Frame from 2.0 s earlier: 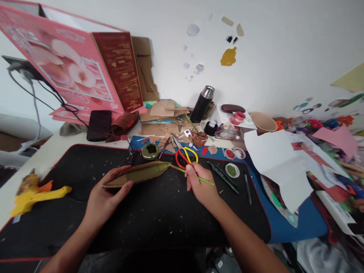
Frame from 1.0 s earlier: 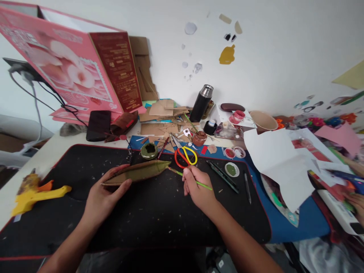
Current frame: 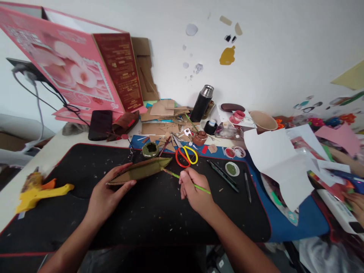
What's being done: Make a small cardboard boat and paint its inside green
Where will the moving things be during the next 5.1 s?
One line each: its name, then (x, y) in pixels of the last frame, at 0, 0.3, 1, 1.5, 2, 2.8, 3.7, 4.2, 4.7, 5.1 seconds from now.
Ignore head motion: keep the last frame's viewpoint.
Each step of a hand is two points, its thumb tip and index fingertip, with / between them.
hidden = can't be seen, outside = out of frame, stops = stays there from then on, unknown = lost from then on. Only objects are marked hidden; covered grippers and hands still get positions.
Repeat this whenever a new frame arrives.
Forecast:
green-handled paintbrush: (187, 182) (181, 185) (186, 182) (183, 185) (180, 185) (182, 184) (181, 183) (177, 185) (187, 178) (197, 172)
right hand: (181, 171)/(179, 185) (176, 174)/(175, 188) (180, 172)/(178, 186) (176, 175)/(175, 189) (174, 176)/(173, 190) (178, 172)/(175, 187) (176, 171)/(174, 187) (172, 174)/(171, 188) (184, 167)/(182, 181) (195, 159)/(192, 173)

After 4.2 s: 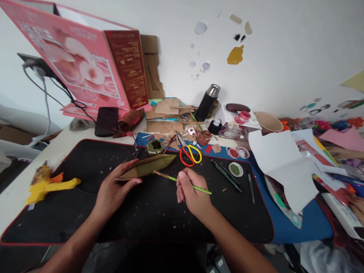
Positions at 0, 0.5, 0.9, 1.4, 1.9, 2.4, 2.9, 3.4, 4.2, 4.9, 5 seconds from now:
green-handled paintbrush: (183, 183) (192, 177) (202, 171) (191, 172) (197, 171) (198, 170) (198, 169) (196, 169) (183, 171) (185, 170) (186, 170)
right hand: (179, 171)/(176, 186) (190, 165)/(187, 180) (201, 158)/(197, 172) (188, 161)/(184, 174) (196, 159)/(193, 173) (195, 158)/(192, 172) (194, 158)/(192, 171) (193, 158)/(191, 172) (180, 160)/(177, 173) stops

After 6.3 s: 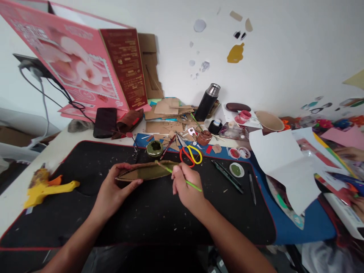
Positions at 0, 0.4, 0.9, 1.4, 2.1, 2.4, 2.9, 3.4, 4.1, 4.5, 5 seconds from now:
green-handled paintbrush: (179, 177) (178, 175) (176, 176) (180, 174) (176, 178) (176, 178) (175, 177) (167, 177) (171, 176) (171, 177) (177, 176)
right hand: (175, 165)/(173, 179) (174, 165)/(172, 179) (171, 165)/(169, 179) (175, 164)/(173, 178) (167, 176)/(168, 185) (169, 171)/(168, 184) (168, 168)/(168, 183) (161, 170)/(161, 184) (164, 169)/(163, 183) (164, 169)/(163, 183) (172, 168)/(171, 182)

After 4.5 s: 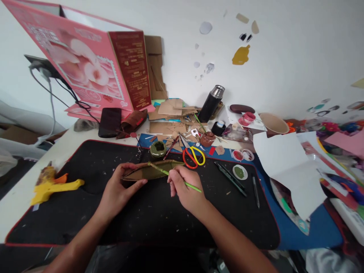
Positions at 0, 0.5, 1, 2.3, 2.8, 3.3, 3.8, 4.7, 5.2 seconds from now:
green-handled paintbrush: (175, 177) (181, 177) (180, 180) (199, 174) (197, 174) (191, 173) (188, 174) (192, 174) (186, 171)
right hand: (168, 169)/(167, 184) (176, 169)/(174, 182) (175, 172)/(174, 185) (191, 164)/(191, 178) (189, 165)/(189, 178) (185, 165)/(185, 177) (181, 165)/(182, 178) (183, 162)/(184, 176) (180, 162)/(182, 176)

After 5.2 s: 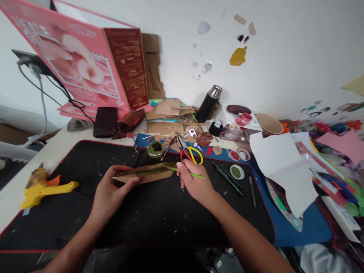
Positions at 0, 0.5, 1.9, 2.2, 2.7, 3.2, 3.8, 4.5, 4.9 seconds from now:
green-handled paintbrush: (184, 172) (183, 172) (184, 173) (189, 173) (182, 173) (175, 175) (183, 173) (183, 172) (186, 172)
right hand: (178, 163)/(180, 177) (176, 164)/(178, 177) (175, 163)/(178, 178) (180, 163)/(182, 177) (175, 164)/(178, 177) (168, 167)/(170, 179) (174, 164)/(176, 177) (176, 163)/(177, 176) (178, 163)/(178, 176)

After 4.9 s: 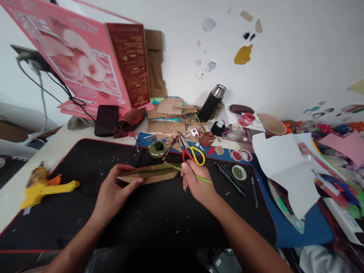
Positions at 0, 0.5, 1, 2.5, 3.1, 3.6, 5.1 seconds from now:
green-handled paintbrush: (188, 172) (184, 176) (175, 178) (169, 179) (170, 179) (170, 178) (176, 176)
right hand: (181, 163)/(181, 176) (177, 167)/(178, 181) (168, 169)/(171, 183) (161, 171)/(163, 184) (162, 169)/(165, 183) (163, 169)/(165, 183) (169, 167)/(171, 181)

